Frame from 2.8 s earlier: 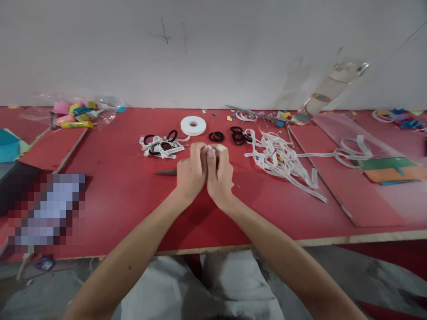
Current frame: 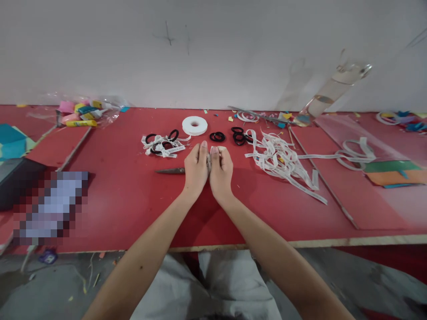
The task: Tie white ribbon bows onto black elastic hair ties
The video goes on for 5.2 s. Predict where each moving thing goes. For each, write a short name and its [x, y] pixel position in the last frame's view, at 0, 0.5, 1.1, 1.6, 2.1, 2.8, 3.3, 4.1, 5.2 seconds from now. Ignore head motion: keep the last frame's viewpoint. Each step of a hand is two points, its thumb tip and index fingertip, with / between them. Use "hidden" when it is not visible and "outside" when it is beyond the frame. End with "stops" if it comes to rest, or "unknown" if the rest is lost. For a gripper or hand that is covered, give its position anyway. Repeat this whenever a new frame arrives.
white ribbon bow: [208, 162] [207, 163] [208, 161] [207, 166] [210, 166] [207, 150] [203, 150] [202, 151] [205, 154]
left hand: [205, 142]/[203, 159] [201, 144]/[200, 161] [206, 144]/[200, 164] [202, 145]/[199, 165] [202, 145]/[198, 167] [209, 148]/[207, 151] [207, 150]/[204, 148] [206, 148]/[202, 147] [206, 149]/[205, 155]
right hand: [216, 148]/[212, 158] [217, 151]/[213, 159] [213, 152]/[210, 157] [217, 153]/[212, 162] [220, 153]/[214, 165] [215, 152]/[210, 151] [210, 155]/[204, 154] [211, 156]/[204, 155] [210, 153]/[208, 153]

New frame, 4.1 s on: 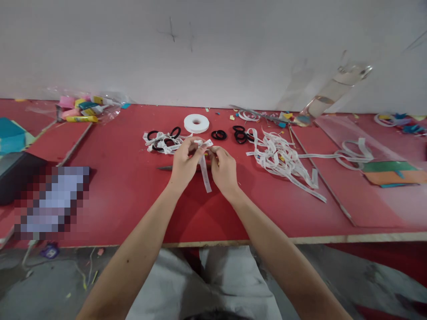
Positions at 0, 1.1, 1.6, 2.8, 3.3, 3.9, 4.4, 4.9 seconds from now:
white ribbon bow: [204, 148] [207, 151] [210, 151] [215, 149] [213, 154] stops
left hand: [209, 145]/[204, 144] [208, 147]/[207, 153] [211, 149]/[208, 156] [208, 155]/[216, 149] [207, 153]/[211, 147] [208, 153]/[207, 152] [204, 149]/[202, 150] [206, 149]/[203, 151]
right hand: [212, 153]/[205, 153] [212, 150]/[210, 151] [218, 150]/[213, 148] [223, 144]/[219, 144] [213, 147]/[214, 145] [216, 146]/[216, 148] [207, 152]/[207, 149] [210, 149]/[211, 149]

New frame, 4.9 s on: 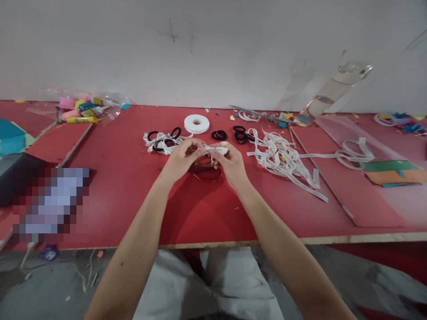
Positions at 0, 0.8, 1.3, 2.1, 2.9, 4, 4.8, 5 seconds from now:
left hand: [206, 149]/[203, 151] [208, 151]/[207, 149] [216, 152]/[211, 151] [213, 150]/[212, 148] [208, 152]/[213, 138] [208, 151]/[214, 143] [204, 153]/[204, 153] [201, 159]/[200, 156]
right hand: [211, 149]/[212, 149] [213, 150]/[216, 141] [221, 147]/[214, 138] [222, 143]/[209, 142] [218, 145]/[215, 150] [213, 149]/[217, 142] [207, 155]/[209, 145] [204, 160]/[207, 149]

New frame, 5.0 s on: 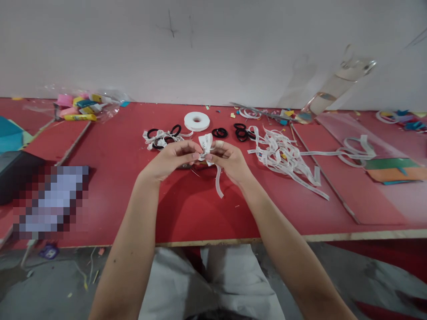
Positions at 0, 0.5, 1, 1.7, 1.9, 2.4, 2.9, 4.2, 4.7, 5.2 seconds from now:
left hand: [201, 157]/[201, 154] [203, 154]/[202, 152] [206, 159]/[202, 159] [204, 141]/[197, 145] [205, 141]/[197, 146] [204, 140]/[197, 147] [207, 142]/[199, 144] [205, 142]/[197, 144] [208, 144]/[200, 145] [209, 145]/[202, 147]
right hand: [205, 158]/[207, 147] [207, 155]/[207, 146] [204, 157]/[205, 150] [214, 145]/[213, 145] [207, 152]/[210, 150] [207, 153]/[209, 149] [207, 152]/[211, 155] [207, 154]/[209, 155] [209, 154]/[208, 155] [209, 155]/[211, 157]

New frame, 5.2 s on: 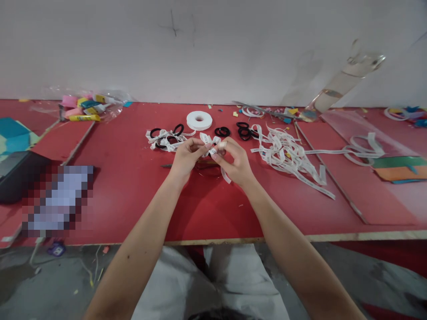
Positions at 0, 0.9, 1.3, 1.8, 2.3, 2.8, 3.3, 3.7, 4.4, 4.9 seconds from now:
white ribbon bow: [211, 146] [211, 145] [206, 142] [209, 141] [207, 141] [215, 150] [215, 153] [218, 153] [218, 158] [218, 157]
left hand: [212, 144]/[205, 146] [212, 144]/[205, 145] [207, 141]/[200, 140] [212, 143]/[205, 143] [210, 142]/[202, 142] [219, 150]/[209, 149] [221, 156]/[211, 153] [221, 158]/[211, 155] [220, 162]/[210, 160] [220, 161]/[213, 158]
right hand: [212, 153]/[214, 156] [212, 154]/[215, 157] [213, 150]/[213, 150] [210, 150]/[214, 155] [210, 151]/[213, 156] [225, 141]/[222, 136] [219, 146]/[217, 141] [225, 145]/[225, 148] [228, 149]/[226, 151] [221, 149]/[221, 148]

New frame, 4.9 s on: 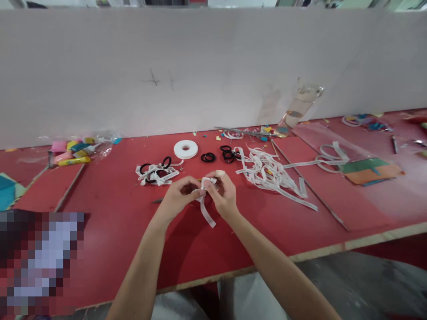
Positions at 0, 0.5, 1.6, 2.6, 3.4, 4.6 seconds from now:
white ribbon bow: [205, 188] [207, 197] [202, 199] [200, 194] [198, 191] [199, 195]
left hand: [207, 192]/[201, 189] [204, 199]/[201, 193] [197, 204]/[197, 201] [198, 198]/[192, 196] [197, 195]/[192, 189] [200, 201]/[197, 199]
right hand: [207, 181]/[207, 179] [200, 199]/[205, 194] [200, 203]/[199, 187] [199, 198]/[196, 183] [204, 192]/[204, 185] [207, 195]/[206, 194]

